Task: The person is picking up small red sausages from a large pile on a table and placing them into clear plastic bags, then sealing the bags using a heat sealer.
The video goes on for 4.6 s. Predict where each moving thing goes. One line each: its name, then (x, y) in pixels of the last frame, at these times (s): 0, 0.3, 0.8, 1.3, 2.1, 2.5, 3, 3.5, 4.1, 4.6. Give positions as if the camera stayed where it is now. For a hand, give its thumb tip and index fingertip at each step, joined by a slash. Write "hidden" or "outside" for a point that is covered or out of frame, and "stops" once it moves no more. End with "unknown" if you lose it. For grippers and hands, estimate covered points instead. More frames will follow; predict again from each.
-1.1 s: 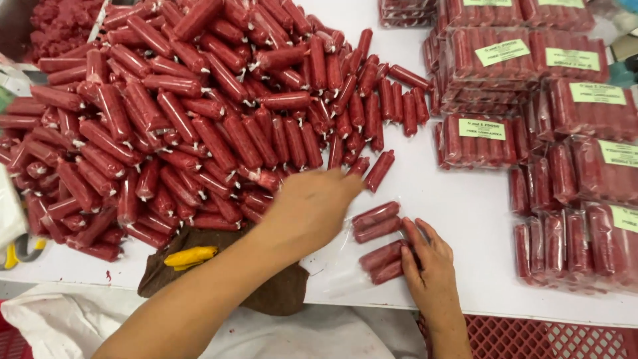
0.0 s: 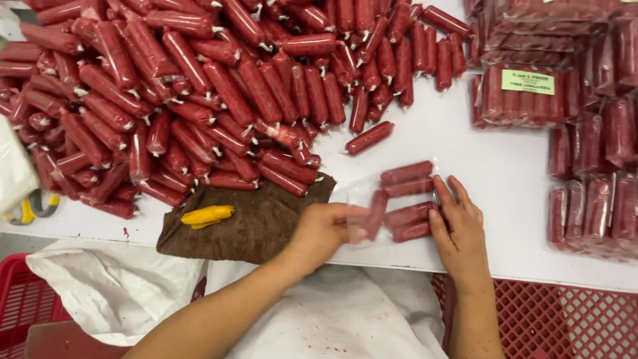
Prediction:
clear plastic bag of sausages: (394, 204) (398, 204) (398, 206) (401, 205) (431, 195) (423, 195) (421, 198) (424, 189) (437, 200) (443, 195)
left hand: (363, 230)/(365, 212) (384, 235)/(381, 198) (365, 239)/(357, 213) (361, 226)/(361, 213) (412, 228)/(412, 229) (395, 227)/(400, 219) (378, 228)/(372, 209) (368, 218)/(375, 217) (430, 216)/(440, 175) (440, 209)/(446, 180)
right hand: (434, 212)/(435, 179) (437, 210)/(441, 177) (439, 211)/(444, 176) (441, 212)/(448, 177) (487, 169)/(479, 134) (470, 181)/(461, 151) (410, 265)/(454, 216) (408, 188)/(407, 167) (434, 250)/(435, 246) (432, 248)/(434, 242)

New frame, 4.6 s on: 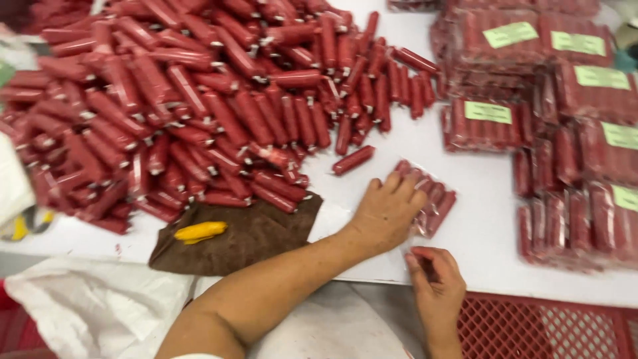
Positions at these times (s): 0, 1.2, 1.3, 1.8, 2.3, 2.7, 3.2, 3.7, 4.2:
clear plastic bag of sausages: (419, 207) (449, 213) (450, 214) (450, 212) (440, 201) (428, 197) (453, 210) (446, 209) (400, 226)
small yellow rolled cloth: (200, 231) hidden hidden hidden hidden hidden (460, 186) (464, 195) (304, 233)
left hand: (418, 221)/(421, 194) (446, 206)/(449, 203) (435, 210)/(442, 206) (441, 198)/(438, 201) (411, 174)/(412, 176) (379, 155)/(385, 154) (461, 193)/(474, 174) (465, 201)/(477, 177) (298, 238)/(314, 208)
right hand: (411, 257)/(412, 251) (379, 246)/(386, 221) (386, 244)/(389, 221) (384, 244)/(388, 219) (382, 243)/(390, 207) (382, 244)/(390, 207) (383, 242)/(389, 221) (379, 244)/(385, 228) (393, 189)/(382, 177)

